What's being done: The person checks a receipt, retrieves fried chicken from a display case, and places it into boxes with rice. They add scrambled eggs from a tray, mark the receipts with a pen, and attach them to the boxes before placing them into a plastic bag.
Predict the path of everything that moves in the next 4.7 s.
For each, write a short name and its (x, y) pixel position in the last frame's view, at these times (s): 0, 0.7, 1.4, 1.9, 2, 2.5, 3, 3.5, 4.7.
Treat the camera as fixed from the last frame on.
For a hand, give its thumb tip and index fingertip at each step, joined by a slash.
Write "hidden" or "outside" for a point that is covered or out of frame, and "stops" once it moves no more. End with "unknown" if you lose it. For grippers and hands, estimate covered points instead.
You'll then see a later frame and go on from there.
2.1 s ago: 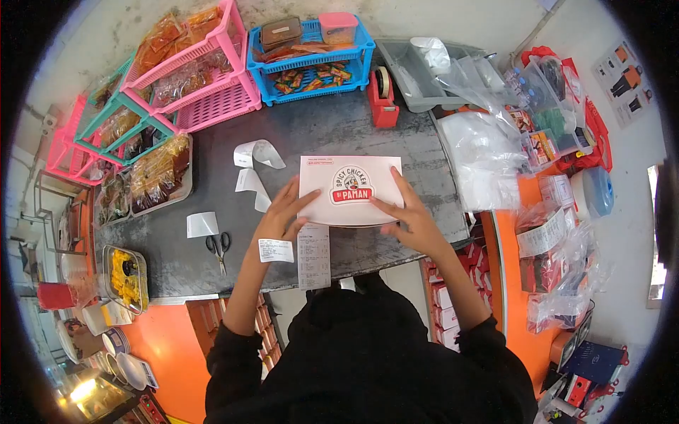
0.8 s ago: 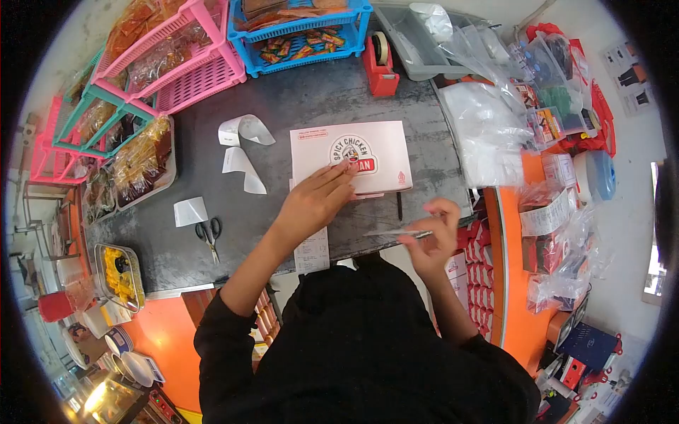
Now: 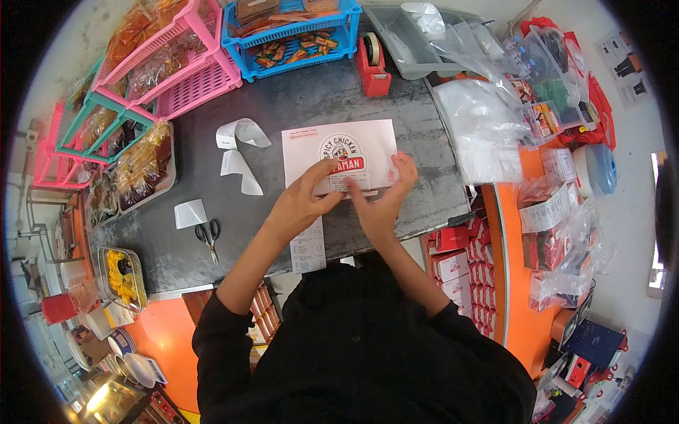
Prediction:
long paper receipt: (308, 247) (314, 236) (259, 184) (308, 172) (306, 173) (297, 198) (304, 157) (300, 168) (300, 168)
left hand: (336, 200)/(333, 188) (299, 231)/(264, 218) (236, 202)/(224, 169) (304, 184)/(289, 158) (301, 186)/(282, 162) (284, 196)/(275, 168) (292, 180)/(296, 148) (270, 204)/(250, 182) (481, 162)/(481, 147)
right hand: (356, 180)/(395, 161) (339, 211)/(336, 183) (343, 169)/(332, 132) (382, 72)/(381, 75) (386, 74)/(385, 76) (382, 97)/(383, 99) (293, 103)/(303, 104) (345, 103)/(351, 100) (502, 138)/(497, 128)

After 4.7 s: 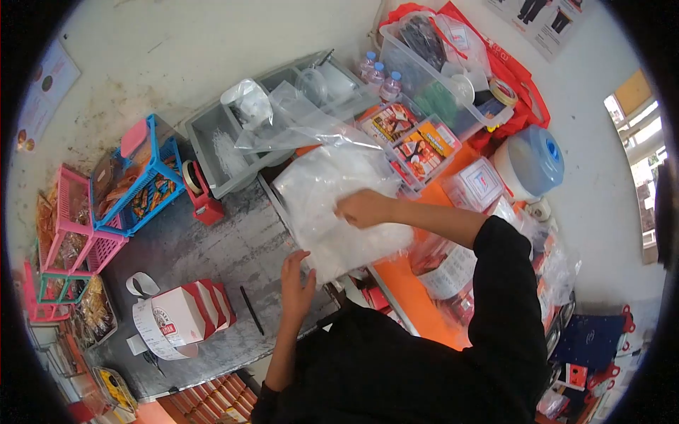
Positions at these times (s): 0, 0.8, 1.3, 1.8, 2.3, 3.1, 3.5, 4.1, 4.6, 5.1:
clear plastic wrapper: (302, 125) (317, 189) (390, 264) hidden hidden hidden hidden hidden hidden hidden
clear plastic carrier bag: hidden hidden hidden (333, 184) (326, 176) (331, 174) (331, 174) (344, 198) (332, 196) (336, 202)
left hand: (311, 272)/(306, 256) (245, 225)/(285, 173) (373, 264)/(360, 229) (309, 198)/(301, 189) (331, 198)/(328, 196) (326, 201)/(326, 185) (330, 197)/(332, 183) (310, 175)/(299, 172) (285, 200)/(273, 186) (310, 232)/(309, 209)
right hand: (353, 215)/(344, 204) (389, 198)/(350, 164) (371, 252)/(358, 232) (345, 219)/(330, 196) (345, 162)/(335, 161) (303, 182)/(311, 167) (326, 166)/(348, 145) (363, 215)/(358, 190) (340, 195)/(342, 181) (376, 220)/(364, 214)

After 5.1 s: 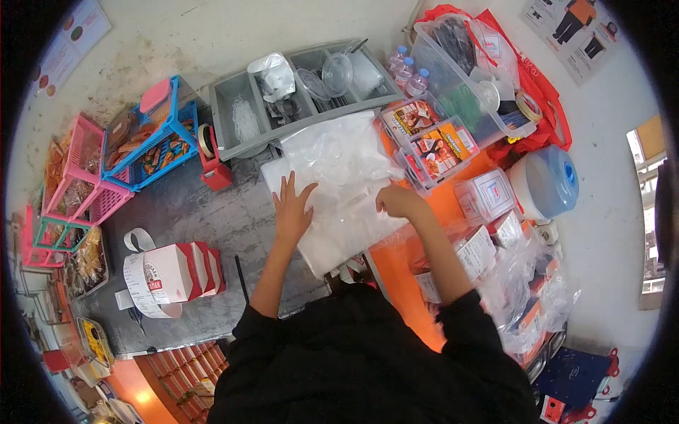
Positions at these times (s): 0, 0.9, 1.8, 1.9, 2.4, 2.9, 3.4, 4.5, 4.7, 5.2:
stack of white plastic bags: (337, 196) (324, 190) stops
clear plastic carrier bag: (345, 185) (346, 192) (325, 339) (272, 376) (222, 352) (231, 338) (232, 360) (205, 341) (184, 355) (173, 318)
left hand: (315, 212)/(317, 188) (359, 223)/(320, 198) (293, 347)/(309, 322) (228, 381)/(256, 364) (156, 403)/(162, 374) (178, 353)/(187, 347) (230, 378)/(229, 368) (183, 354)/(183, 345) (152, 373)/(155, 375) (195, 320)/(191, 310)
right hand: (382, 210)/(372, 203) (370, 183)/(371, 181) (371, 358)/(351, 325) (350, 342)/(317, 316) (358, 272)/(355, 248) (304, 311)/(307, 289) (275, 363)/(268, 355) (185, 353)/(187, 347) (207, 368)/(197, 364) (202, 311)/(196, 297)

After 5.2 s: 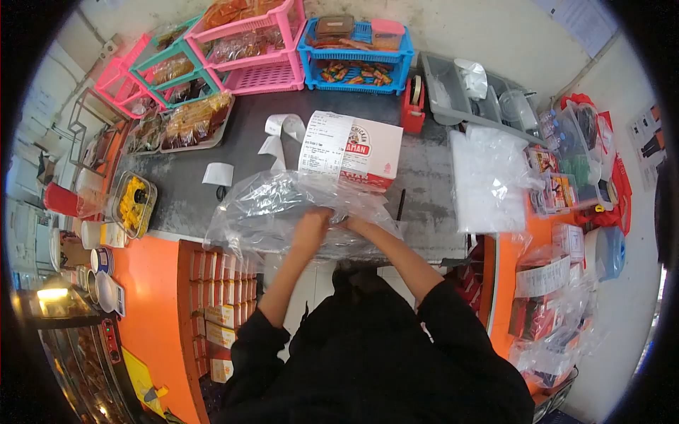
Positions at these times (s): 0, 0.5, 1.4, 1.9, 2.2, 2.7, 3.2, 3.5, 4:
clear plastic carrier bag: (297, 215) (336, 215) (356, 212) (359, 204) (360, 204) (359, 202) (357, 205) (356, 202) (346, 195)
thin disposable plastic glove: hidden hidden (483, 60) (478, 71) (498, 67) (491, 74) (489, 79) (532, 57) (338, 190)
left hand: (331, 227)/(334, 214) (348, 233)/(347, 216) (370, 208)/(368, 194) (385, 208)/(381, 201) (387, 209)/(382, 201) (391, 209)/(387, 199) (392, 212)/(387, 201) (363, 224)/(355, 213) (255, 192)/(259, 183)
right hand: (340, 223)/(338, 207) (368, 223)/(365, 203) (485, 62)/(488, 59) (486, 66)/(489, 68) (505, 60)/(505, 62) (488, 75)/(491, 75) (493, 77)/(495, 78) (532, 72)/(539, 67) (357, 204)/(356, 196)

